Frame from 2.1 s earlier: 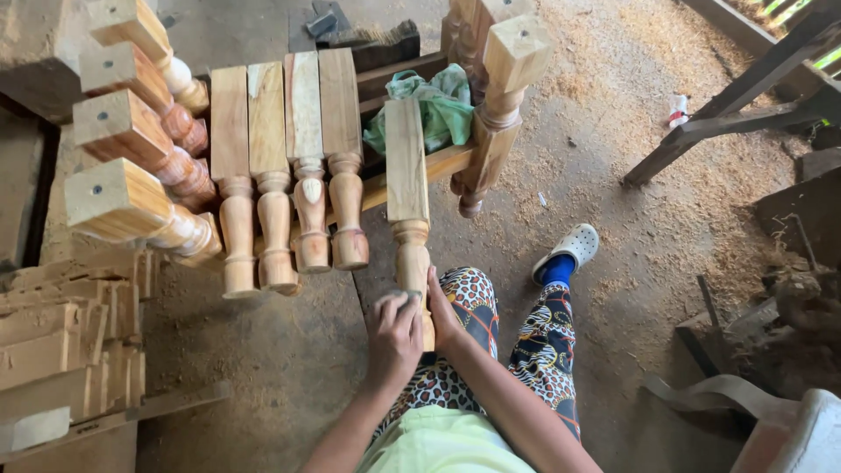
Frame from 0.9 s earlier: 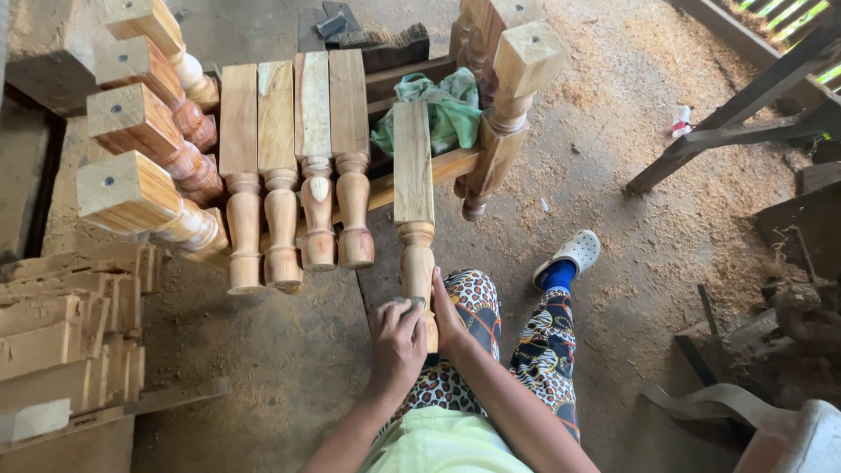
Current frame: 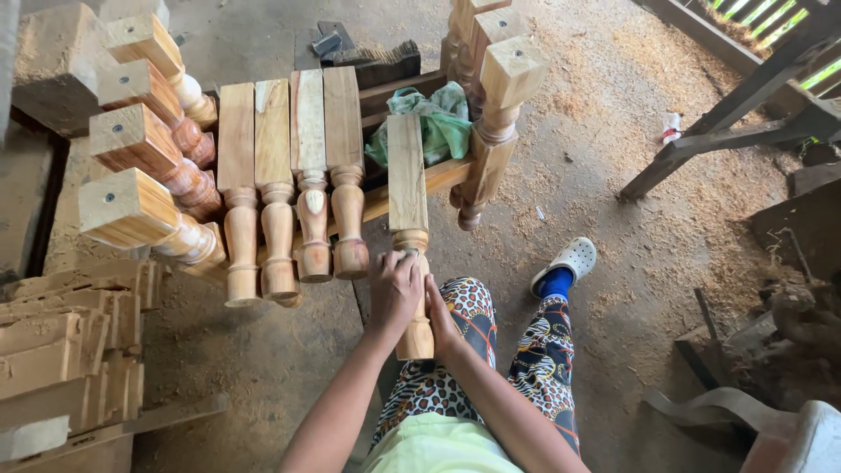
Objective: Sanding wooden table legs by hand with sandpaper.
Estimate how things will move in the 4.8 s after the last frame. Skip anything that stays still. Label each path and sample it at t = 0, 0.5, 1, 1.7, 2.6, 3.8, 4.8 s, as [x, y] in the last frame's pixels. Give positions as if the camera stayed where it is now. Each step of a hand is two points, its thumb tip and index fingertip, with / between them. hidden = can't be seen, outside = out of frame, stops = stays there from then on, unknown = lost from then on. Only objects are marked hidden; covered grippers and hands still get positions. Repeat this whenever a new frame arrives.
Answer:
small piece of sandpaper: [398, 258] [394, 283] [398, 306] [392, 287] [392, 288] [388, 285] [389, 282]
left hand: [417, 265]/[417, 258] [415, 290]/[415, 282] [418, 315]/[417, 305] [412, 294]/[411, 285] [413, 299]/[415, 290] [403, 294]/[404, 283] [401, 289]/[400, 278]

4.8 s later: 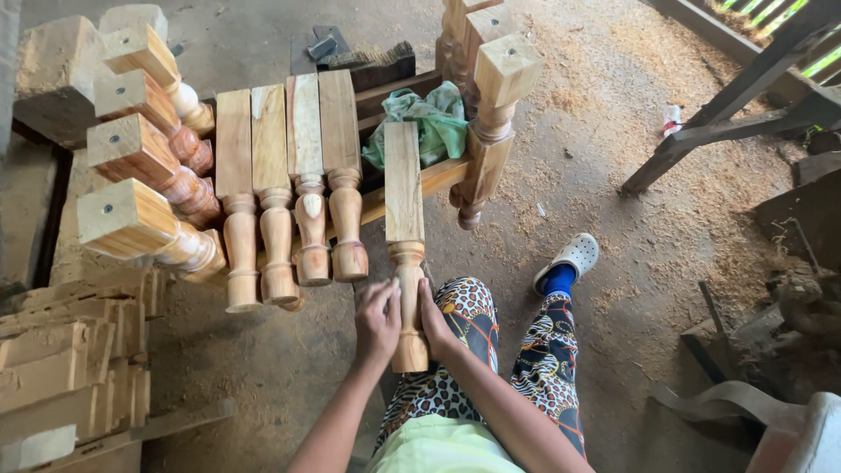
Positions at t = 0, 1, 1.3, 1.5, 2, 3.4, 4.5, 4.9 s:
small piece of sandpaper: [386, 285] [406, 318] [400, 306] [397, 273] hidden [404, 291] [403, 276] [410, 310]
left hand: [398, 291]/[397, 281] [423, 337]/[419, 318] [415, 318]/[414, 303] [411, 282]/[414, 275] [414, 280]/[415, 279] [420, 300]/[425, 292] [421, 291]/[422, 283] [429, 323]/[430, 313]

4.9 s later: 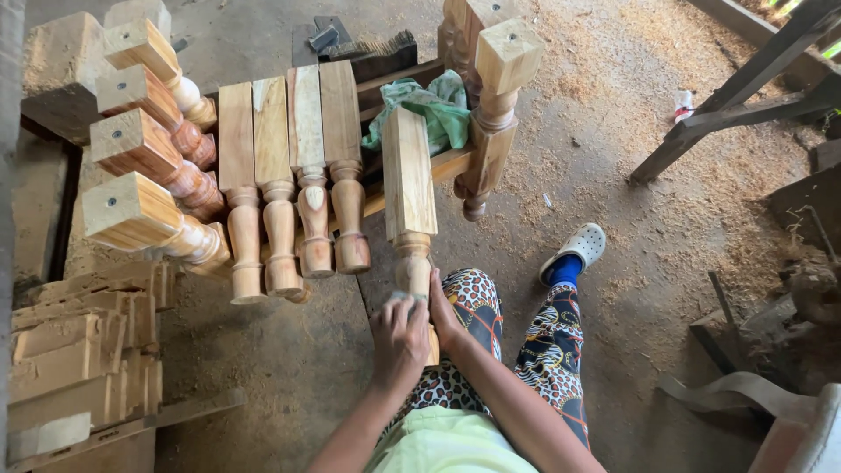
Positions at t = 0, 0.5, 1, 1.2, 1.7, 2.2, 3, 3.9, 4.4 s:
small piece of sandpaper: [407, 298] [410, 314] [397, 277] [404, 317] [405, 256] [406, 315] [403, 318] [392, 288] [392, 292]
left hand: [426, 311]/[427, 301] [428, 327]/[427, 310] [417, 290]/[418, 279] [420, 326]/[421, 316] [424, 269]/[424, 258] [426, 337]/[424, 317] [424, 337]/[418, 318] [415, 304]/[409, 285] [417, 309]/[410, 291]
right hand: [435, 262]/[414, 275] [437, 264]/[413, 276] [436, 264]/[408, 279] [435, 263]/[412, 279] [438, 261]/[411, 277] [433, 269]/[402, 286] [429, 268]/[402, 283] stops

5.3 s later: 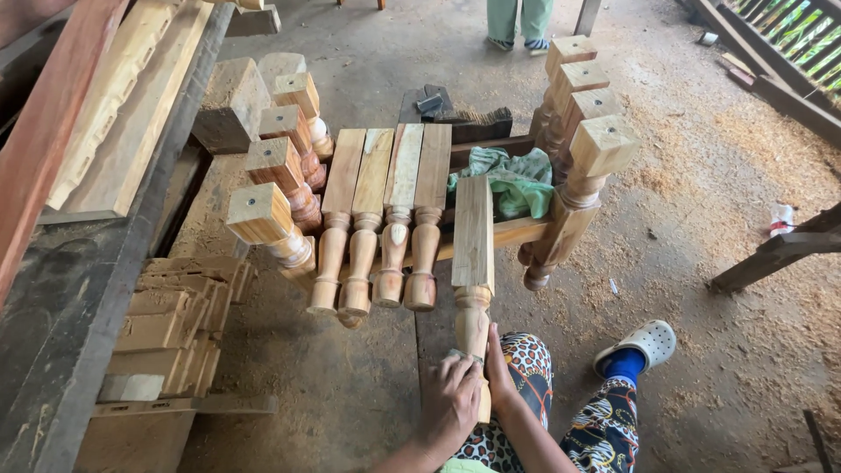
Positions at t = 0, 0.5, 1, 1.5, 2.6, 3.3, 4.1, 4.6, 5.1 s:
small piece of sandpaper: [463, 357] [463, 338] [464, 307] [463, 304] [466, 310] [461, 321] [464, 357] [458, 334] [459, 315]
left hand: [476, 378]/[479, 357] [481, 363]/[480, 347] [485, 325]/[482, 312] [481, 323]/[479, 318] [487, 324]/[481, 320] [479, 338]/[479, 327] [481, 376]/[480, 355] [476, 350]/[477, 339] [474, 333]/[475, 319]

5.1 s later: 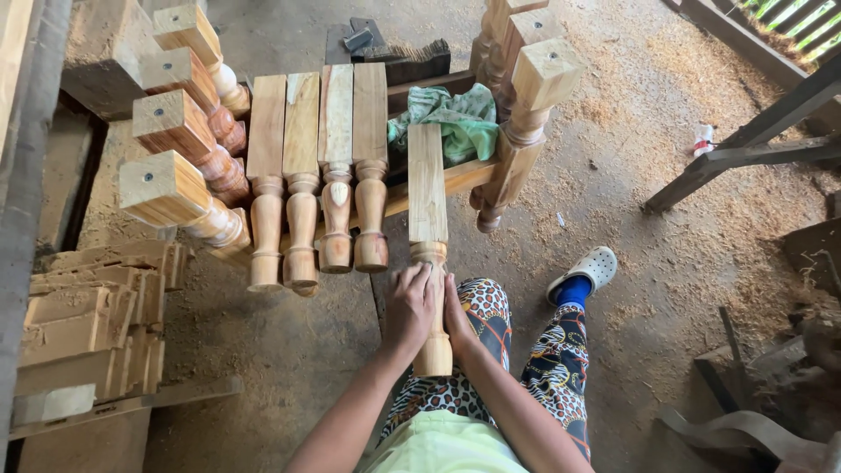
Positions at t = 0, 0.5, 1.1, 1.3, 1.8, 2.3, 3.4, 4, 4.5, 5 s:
small piece of sandpaper: [414, 268] [415, 267] [413, 269] [409, 298] [405, 276] [406, 269] [414, 315] [412, 316] [413, 316] [410, 298]
left hand: [431, 284]/[430, 269] [430, 282]/[428, 268] [427, 284]/[425, 269] [429, 313]/[426, 294] [422, 286]/[423, 275] [422, 277]/[423, 268] [435, 328]/[433, 309] [431, 331]/[427, 311] [432, 330]/[428, 309] [431, 313]/[427, 295]

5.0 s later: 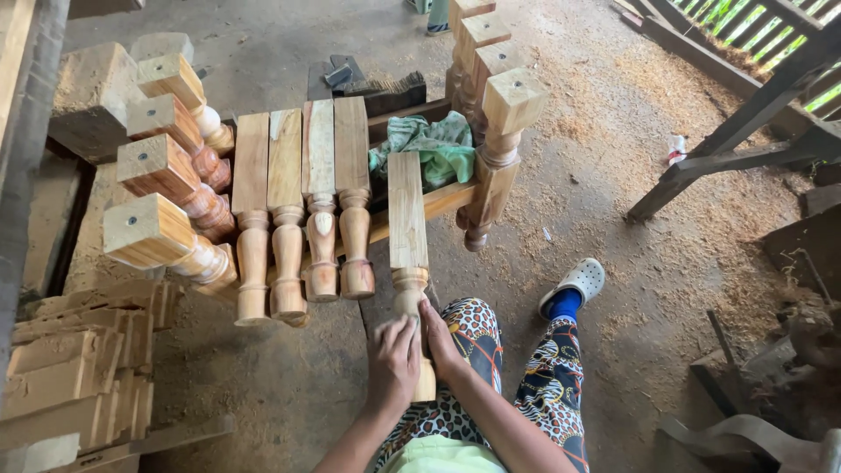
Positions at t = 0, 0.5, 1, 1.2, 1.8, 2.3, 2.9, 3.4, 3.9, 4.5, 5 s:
turned wooden table leg: [410, 275] [412, 273] [413, 274] [411, 274] [411, 271] [419, 267] [423, 265] [420, 262] [419, 264] [425, 263] [427, 267]
small piece of sandpaper: [397, 321] [405, 336] [401, 308] [400, 328] [395, 330] [396, 315] [409, 331] [404, 334] [403, 325] [402, 325] [406, 290]
left hand: [418, 335]/[413, 317] [424, 352]/[418, 331] [421, 326]/[415, 307] [417, 345]/[414, 323] [413, 344]/[410, 323] [408, 330]/[405, 312] [425, 341]/[423, 323] [424, 347]/[422, 332] [426, 342]/[423, 324] [425, 337]/[426, 325] [422, 302]/[424, 289]
right hand: [426, 303]/[407, 302] [428, 301]/[409, 304] [427, 303]/[405, 306] [426, 303]/[406, 311] [427, 302]/[407, 310] [437, 303]/[411, 311] [443, 291]/[415, 305] [436, 288]/[409, 309] [439, 294]/[407, 304] stops

